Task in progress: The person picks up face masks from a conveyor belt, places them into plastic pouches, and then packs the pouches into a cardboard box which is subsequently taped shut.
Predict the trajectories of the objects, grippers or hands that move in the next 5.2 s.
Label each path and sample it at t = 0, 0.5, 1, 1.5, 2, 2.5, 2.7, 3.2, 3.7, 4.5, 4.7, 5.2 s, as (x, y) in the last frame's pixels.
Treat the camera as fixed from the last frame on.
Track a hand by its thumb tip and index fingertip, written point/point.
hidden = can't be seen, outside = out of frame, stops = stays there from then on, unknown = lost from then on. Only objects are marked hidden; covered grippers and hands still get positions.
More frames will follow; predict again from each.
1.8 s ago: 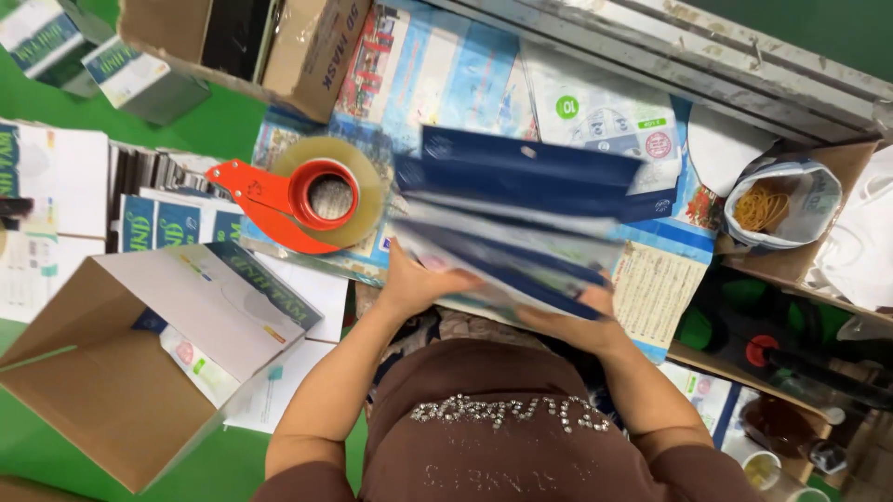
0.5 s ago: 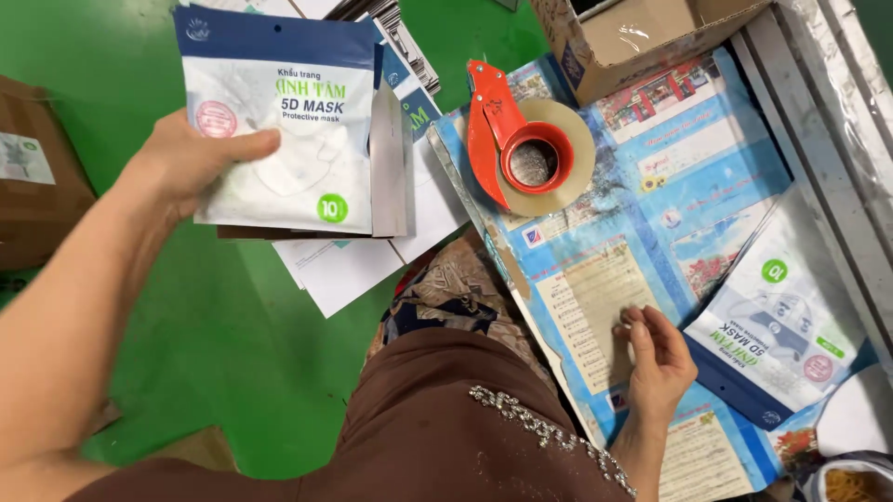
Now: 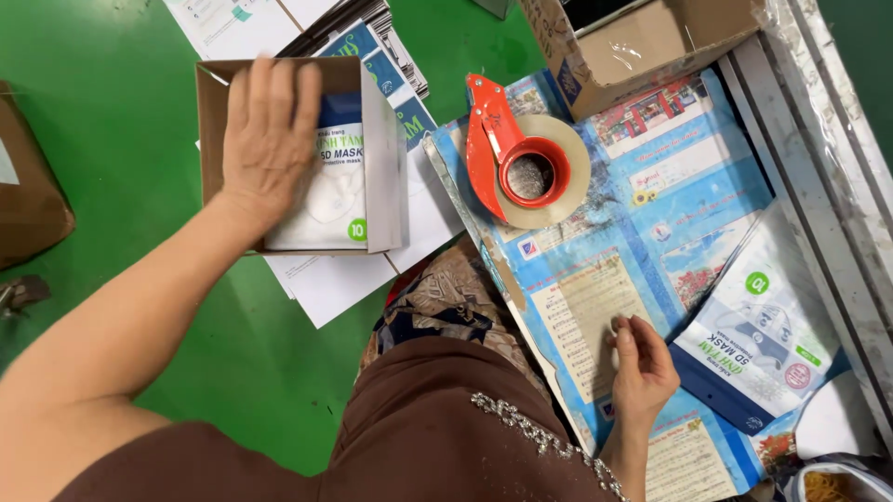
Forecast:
white printed cardboard box: (303, 156) (303, 184) (319, 191) (289, 194) (317, 178) (253, 219) (253, 219) (253, 219) (299, 219) (309, 170) outside hidden
red tape dispenser: (516, 160) (516, 160) (516, 160) (516, 160) (536, 138) (380, 201) (386, 203) (374, 219) (356, 197) (465, 236) (548, 178) (504, 136)
left hand: (322, 152)/(301, 72) (286, 131)/(273, 104) (313, 221)/(313, 174) (303, 120)/(268, 91) (313, 112)/(278, 143) (231, 115)/(264, 129) (239, 146)/(277, 167) (207, 125)/(214, 130) (280, 147)/(283, 161) (261, 170)/(274, 181) outside (700, 267)/(717, 251)
right hand: (625, 334)/(633, 319) (375, 299)/(344, 255) (428, 171)/(423, 145) (363, 230)/(351, 181) (520, 193)/(535, 169) (398, 230)/(401, 212) (402, 234)/(404, 213) (334, 241)/(350, 187) (271, 191)/(309, 166) (441, 256)/(468, 200) (500, 218)/(539, 162) (552, 223)/(558, 184)

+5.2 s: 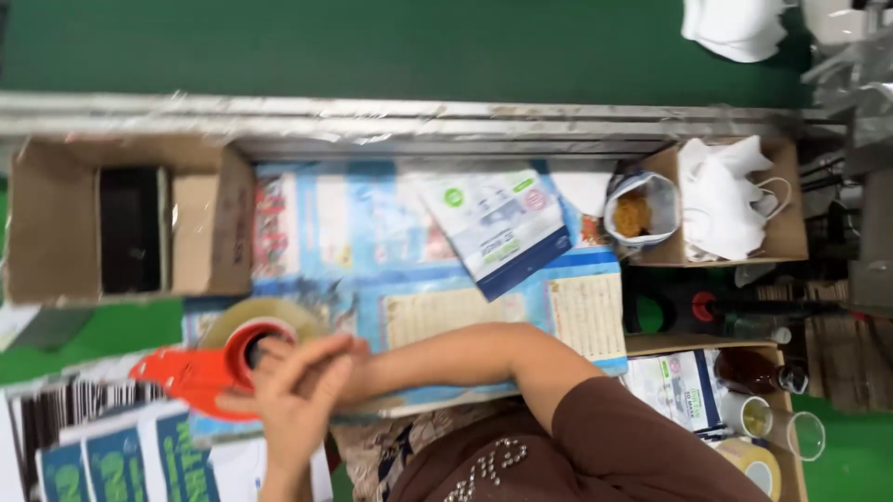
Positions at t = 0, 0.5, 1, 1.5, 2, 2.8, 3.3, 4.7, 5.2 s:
bunch of white face masks: (734, 28) (734, 28) (734, 28) outside (476, 214) (489, 293) (448, 288) (518, 374) (603, 278)
white and blue mask pouch: (500, 226) (500, 226) (500, 226) (500, 226) (500, 226) (500, 226) (500, 226) (500, 226) (482, 220)
left hand: (343, 369)/(341, 345) (424, 258)/(419, 254) (424, 241)/(420, 239) (423, 241)/(418, 239) (469, 258)/(451, 230) (476, 329)/(472, 315) (445, 314)/(440, 303) (516, 366)/(520, 344) (528, 274)/(529, 264)
right hand: (285, 423)/(247, 412) (497, 64)/(513, 11) (504, 44)/outside outside (512, 252)/(505, 226) (498, 212)/(496, 211) (475, 306)/(481, 303) (519, 363)/(513, 318) (576, 289)/(565, 277)

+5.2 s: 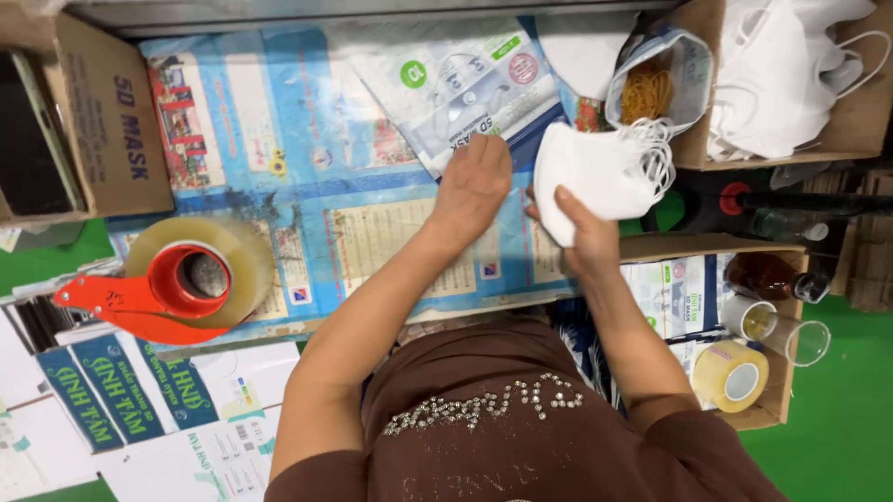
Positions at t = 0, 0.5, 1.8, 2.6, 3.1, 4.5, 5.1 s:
white and blue mask pouch: (460, 95) (459, 97) (448, 247) (419, 273) (341, 174) outside outside
white printed cardboard box: (160, 418) (160, 418) (160, 418) (160, 418) (160, 418) outside outside
left hand: (498, 175)/(500, 162) (508, 147)/(507, 146) (513, 284)/(496, 228) (424, 221)/(411, 217) (270, 133)/(196, 114) outside outside
right hand: (562, 190)/(553, 173) (548, 196)/(552, 172) (505, 250)/(499, 239) (526, 271)/(524, 258) (383, 139)/(386, 136) (310, 448)/(291, 428) outside

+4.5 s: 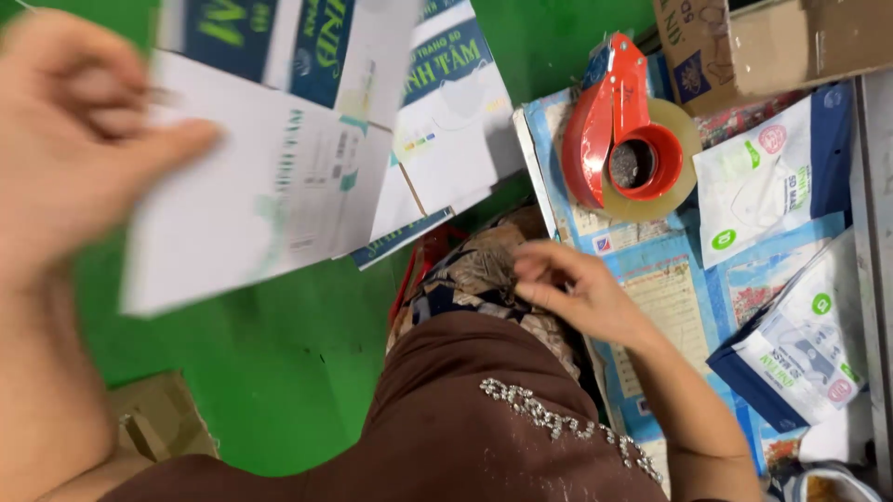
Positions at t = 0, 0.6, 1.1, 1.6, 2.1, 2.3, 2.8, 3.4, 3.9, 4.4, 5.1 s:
red tape dispenser: (624, 144) (624, 144) (624, 144) (624, 144) (624, 144) (624, 144) (613, 112) (394, 64) (419, 89) (334, 31) (570, 188)
white printed cardboard box: (272, 139) (317, 99) outside (317, 43) (305, 52) (334, 37) (350, 59) (292, 92) (292, 92) (292, 92) (351, 35)
left hand: (222, 132)/(166, 86) (329, 123)/(333, 71) (142, 64)/outside (355, 139)/(316, 84) outside outside outside/(279, 9) (299, 6)/outside outside/(306, 2) outside (272, 43)/(263, 7)
right hand: (522, 295)/(517, 260) (346, 38)/outside (484, 71)/outside (482, 37)/outside (384, 126)/(375, 88) (463, 123)/(458, 87) (587, 161)/(626, 133) (472, 121)/(464, 81) (491, 145)/(479, 105) (329, 31)/outside (611, 198)/(602, 134)

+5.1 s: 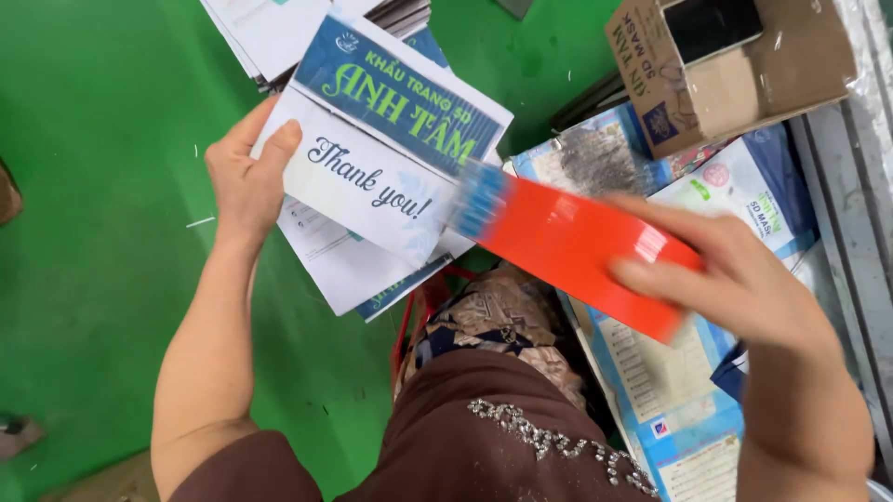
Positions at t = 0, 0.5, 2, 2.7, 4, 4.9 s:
red tape dispenser: (579, 251) (564, 221) (600, 192) stops
white printed cardboard box: (384, 139) (389, 163) (544, 188) stops
bunch of white face masks: hidden hidden outside (847, 402) (741, 491) (751, 469)
white and blue mask pouch: (797, 365) (797, 365) (797, 365) (797, 365) (797, 365) (852, 425)
left hand: (297, 132)/(287, 100) (306, 135)/(294, 149) unknown
right hand: (625, 272)/(608, 208) (520, 261)/(545, 207) outside (823, 449)/(862, 423) (687, 462)/(702, 445) (716, 438)/(712, 424)

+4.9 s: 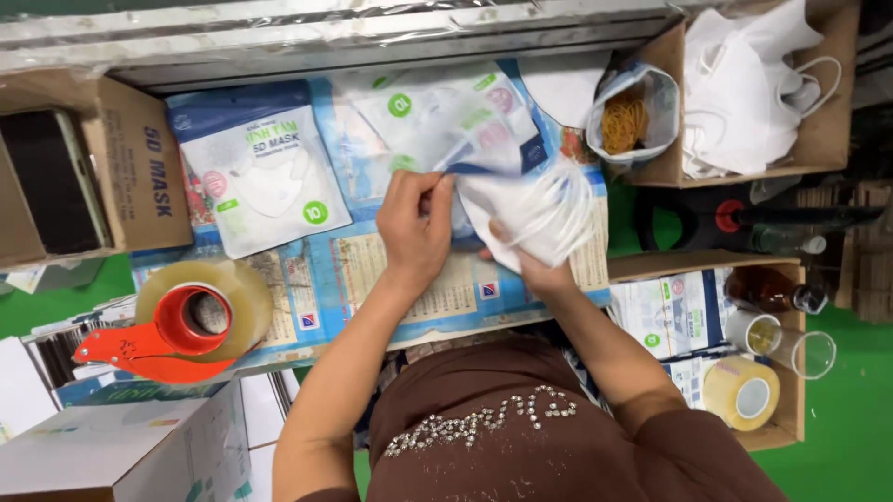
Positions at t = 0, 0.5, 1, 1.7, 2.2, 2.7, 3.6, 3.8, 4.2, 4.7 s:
bunch of white face masks: (530, 212) (511, 289) hidden hidden hidden hidden hidden hidden hidden hidden
white and blue mask pouch: (453, 139) (465, 224) (480, 291) (431, 271) (219, 182) (228, 160) stops
bunch of white face masks: hidden hidden hidden hidden hidden hidden (438, 246) (451, 270) (483, 320) (550, 212)
left hand: (454, 189)/(450, 192) (497, 277)/(483, 258) (492, 293)/(466, 233) (406, 257)/(389, 239) (213, 185)/(138, 159) (222, 183)/(165, 149) (441, 300)/(436, 248) (459, 294)/(451, 254) (452, 293)/(470, 273) (467, 194)/(464, 188)
right hand: (497, 227)/(490, 215) (495, 265)/(495, 241) (503, 291)/(491, 283) (486, 283)/(494, 279) (338, 42)/outside unknown

